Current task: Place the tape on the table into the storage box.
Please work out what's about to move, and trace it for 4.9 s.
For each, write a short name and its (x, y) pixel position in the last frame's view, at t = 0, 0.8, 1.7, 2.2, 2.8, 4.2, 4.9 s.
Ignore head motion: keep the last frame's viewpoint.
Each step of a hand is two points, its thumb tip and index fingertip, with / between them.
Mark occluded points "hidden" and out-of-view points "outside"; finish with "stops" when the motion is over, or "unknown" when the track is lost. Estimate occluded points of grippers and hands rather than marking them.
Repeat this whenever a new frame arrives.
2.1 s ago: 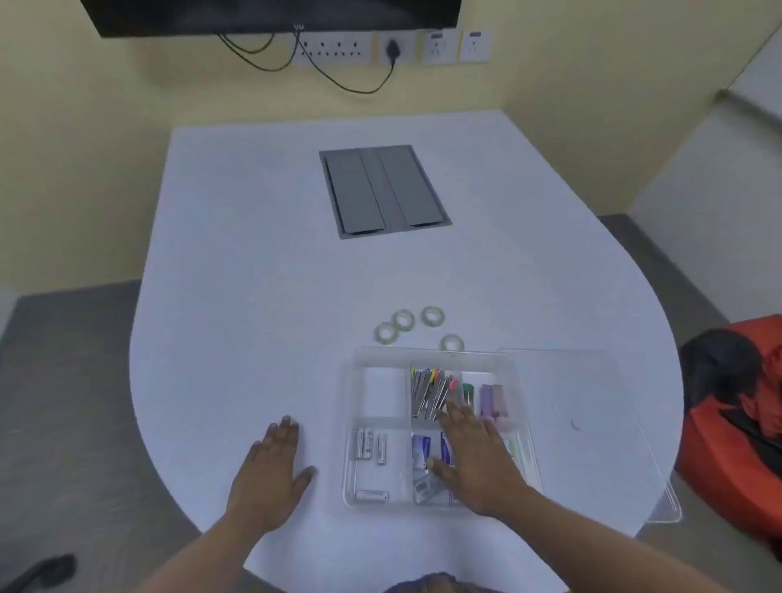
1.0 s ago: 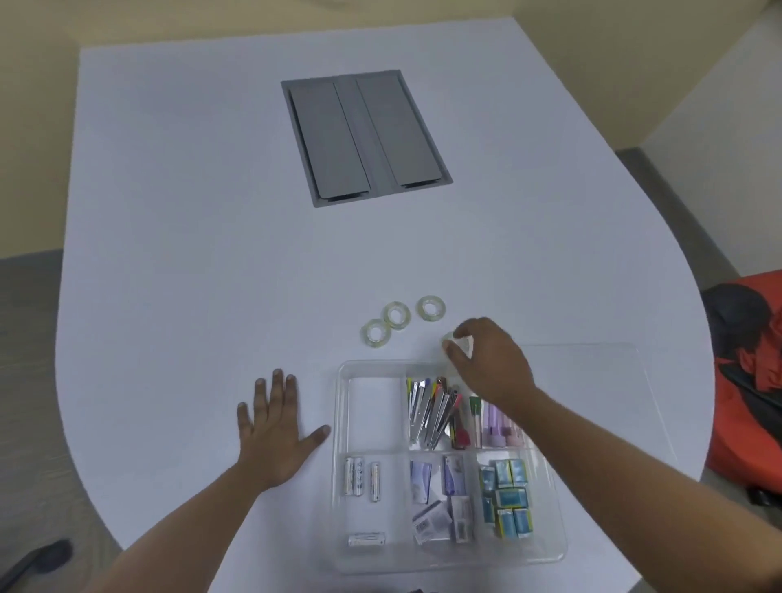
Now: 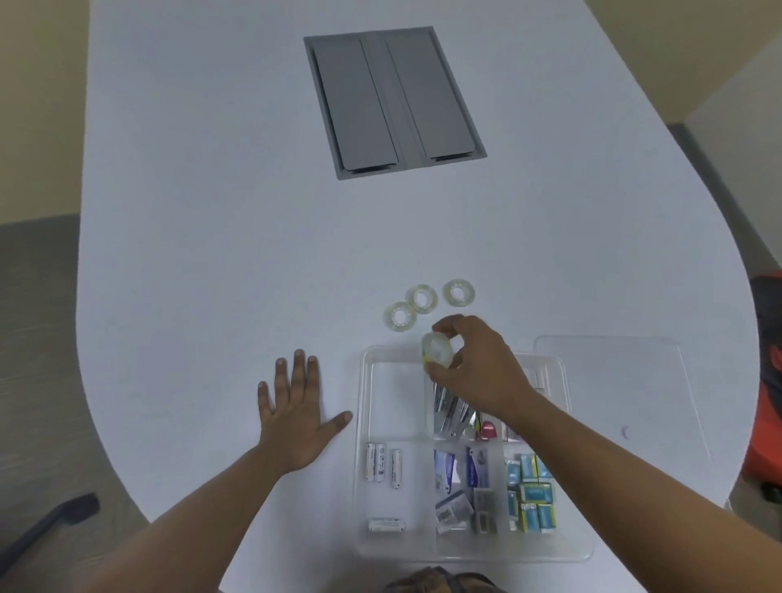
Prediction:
clear tape roll: (436, 350) (407, 413) stops
clear tape roll: (458, 292) (458, 292) (459, 293) (447, 297) (399, 397) (386, 406) (386, 406)
clear tape roll: (400, 317) (400, 317) (400, 317) (400, 317) (400, 317) (401, 305) (411, 382)
left hand: (349, 410)/(306, 357) (349, 410)/(306, 357) (349, 409)/(306, 358) (350, 409)/(307, 358) (347, 409)/(305, 356) (409, 323)/(398, 297) (410, 398)/(404, 383)
right hand: (427, 366)/(434, 330) (400, 422)/(406, 392) (454, 304)/(464, 270) (437, 308)/(449, 282) (392, 413)/(399, 386) (443, 394)/(459, 346) (443, 393)/(457, 346)

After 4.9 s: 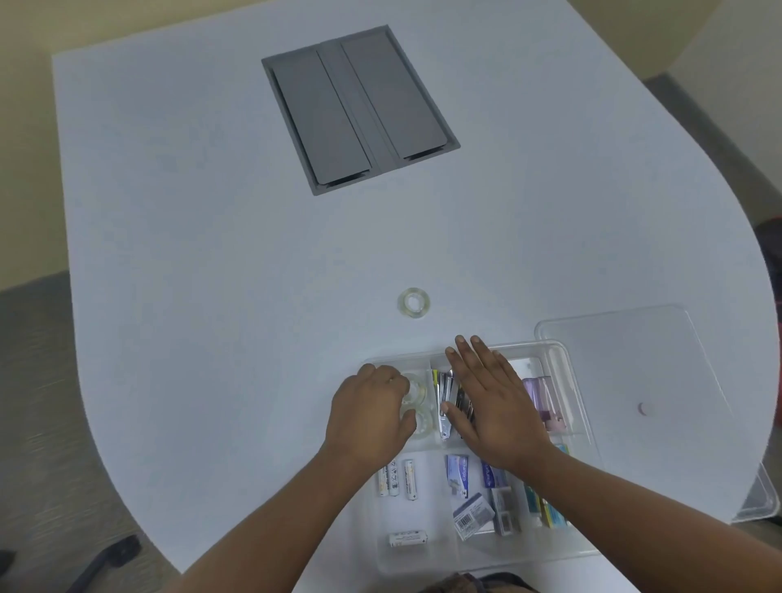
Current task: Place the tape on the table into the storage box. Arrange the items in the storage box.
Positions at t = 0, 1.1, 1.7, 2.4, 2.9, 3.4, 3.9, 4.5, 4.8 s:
clear tape roll: (413, 302) (413, 302) (417, 306) (405, 413) (397, 413) (397, 413) (395, 410) (394, 419) (390, 412)
left hand: (411, 407)/(404, 393) (412, 329)/(403, 305) (417, 317)/(414, 270) (415, 426)/(397, 372) (380, 430)/(365, 398) (334, 467)/(286, 424) (343, 466)/(292, 421) stops
right hand: (445, 397)/(453, 347) (446, 395)/(453, 347) (447, 396)/(454, 346) (445, 398)/(452, 347) (454, 441)/(446, 409) (423, 413)/(416, 387) (424, 401)/(405, 385) (422, 414)/(392, 405) (420, 413)/(392, 403)

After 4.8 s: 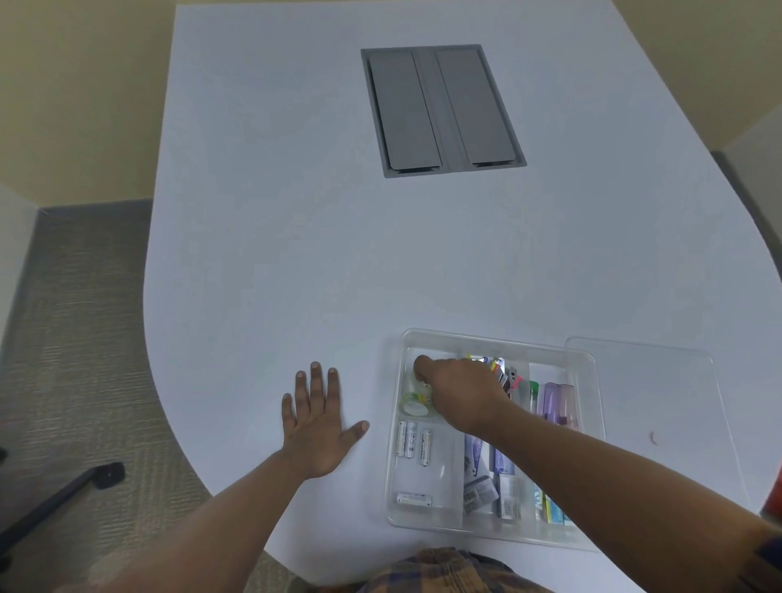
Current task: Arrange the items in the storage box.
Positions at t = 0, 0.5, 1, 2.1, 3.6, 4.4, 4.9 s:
clear tape roll: (415, 406) (415, 406) (415, 406) (434, 403) stops
clear tape roll: (420, 381) (418, 360) (420, 358) (420, 358) (424, 366) stops
left hand: (366, 421)/(327, 370) (366, 421)/(326, 370) (366, 421)/(326, 370) (369, 438)/(329, 370) (369, 437)/(329, 370) (392, 434)/(367, 388) (458, 479)/(435, 410)
right hand: (448, 388)/(425, 373) (444, 370)/(425, 352) (425, 377)/(436, 371) (453, 392)/(447, 383) (434, 378)/(428, 367) (473, 489)/(490, 422) (561, 485)/(561, 451)

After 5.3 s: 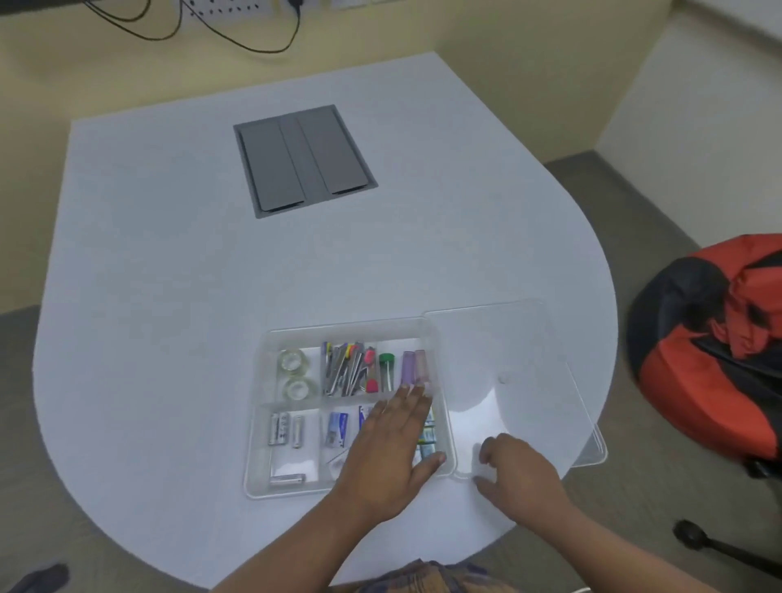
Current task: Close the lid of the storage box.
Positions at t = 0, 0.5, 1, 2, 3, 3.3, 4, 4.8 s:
clear plastic box lid: (508, 385) (517, 363) (525, 321) (377, 389) (367, 402) (367, 402) (364, 398) (362, 395)
left hand: (441, 448)/(428, 387) (470, 439)/(461, 380) (426, 367)/(408, 313) (243, 414)/(243, 404) (293, 461)/(270, 368) (287, 454)/(270, 355) (268, 474)/(276, 367) (273, 468)/(278, 363)
right hand: (473, 475)/(481, 459) (510, 442)/(508, 437) (530, 308)/(518, 288) (417, 340)/(439, 303) (383, 414)/(419, 333) (393, 406)/(420, 320) (407, 443)/(406, 342) (412, 468)/(407, 351)

